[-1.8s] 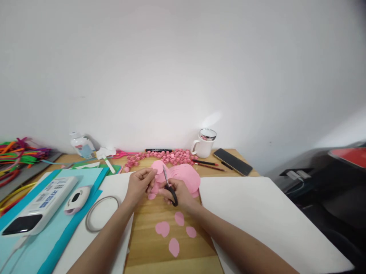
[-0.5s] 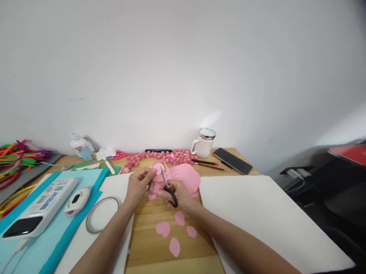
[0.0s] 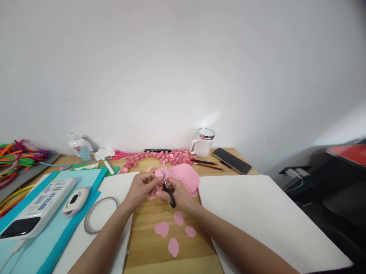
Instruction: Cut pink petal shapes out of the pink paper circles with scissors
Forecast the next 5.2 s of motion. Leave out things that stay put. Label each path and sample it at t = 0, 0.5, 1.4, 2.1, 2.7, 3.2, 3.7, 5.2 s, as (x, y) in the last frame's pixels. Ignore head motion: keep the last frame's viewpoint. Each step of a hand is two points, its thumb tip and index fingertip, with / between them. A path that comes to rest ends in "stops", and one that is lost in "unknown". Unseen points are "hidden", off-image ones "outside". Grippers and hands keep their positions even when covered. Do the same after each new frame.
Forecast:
black-handled scissors: (168, 190) (167, 189) (166, 189) (181, 169) (228, 105) (234, 43) (208, 95) (180, 168)
pink paper spiral: (160, 176) (158, 176) (158, 176) (163, 170) (197, 125) (198, 73) (189, 117) (175, 184)
left hand: (163, 177)/(157, 187) (156, 172)/(154, 178) (156, 171)/(153, 179) (157, 175)/(156, 172) (156, 190)/(156, 179) (157, 188)/(157, 183) (159, 186)/(157, 191) (150, 176)/(146, 184)
right hand: (155, 196)/(159, 190) (155, 197)/(159, 193) (153, 198)/(159, 195) (166, 170)/(172, 165) (208, 105)/(215, 101) (222, 16)/(216, 37) (192, 95)/(198, 96) (168, 168)/(173, 163)

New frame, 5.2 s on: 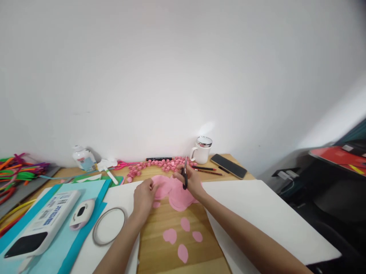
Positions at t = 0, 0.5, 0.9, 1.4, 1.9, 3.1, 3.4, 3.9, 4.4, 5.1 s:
black-handled scissors: (185, 174) (174, 195) (177, 192) (177, 192) (176, 194) (177, 194) stops
pink paper spiral: (181, 190) (192, 182) stops
pink paper circle: (160, 185) (156, 170) (163, 172) (163, 173) (162, 177) (163, 178) (163, 177) (164, 177) (165, 175) (166, 174)
left hand: (156, 183)/(153, 191) (158, 175)/(157, 182) (166, 180)/(162, 186) (166, 180)/(163, 188) (170, 184)/(165, 197) (172, 185)/(166, 191) (172, 184)/(164, 194) stops
right hand: (174, 174)/(177, 170) (164, 204)/(166, 194) (166, 198)/(169, 191) (169, 195)/(170, 192) (165, 201)/(171, 195) (165, 199)/(173, 195) (166, 198)/(171, 195) (167, 197)/(172, 194) stops

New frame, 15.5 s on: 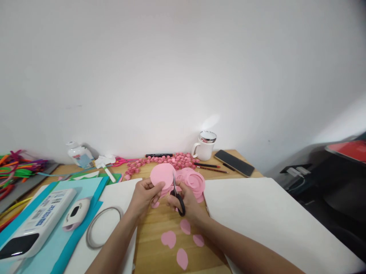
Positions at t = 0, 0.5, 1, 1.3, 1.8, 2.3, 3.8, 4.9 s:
right hand: (166, 198)/(170, 189) (165, 200)/(169, 191) (166, 197)/(170, 189) (166, 198)/(169, 191) (164, 199)/(170, 187) (165, 198)/(170, 189) (164, 200)/(168, 190) (165, 199)/(169, 199)

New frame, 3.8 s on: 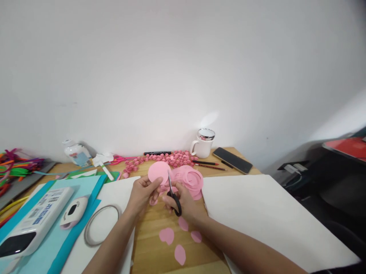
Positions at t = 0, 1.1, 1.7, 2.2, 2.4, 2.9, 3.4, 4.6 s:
right hand: (162, 198)/(166, 188) (163, 197)/(167, 197) (162, 196)/(169, 191) (163, 195)/(168, 194) (161, 199)/(168, 198) (161, 199)/(167, 191) (163, 196)/(169, 195) (164, 196)/(169, 195)

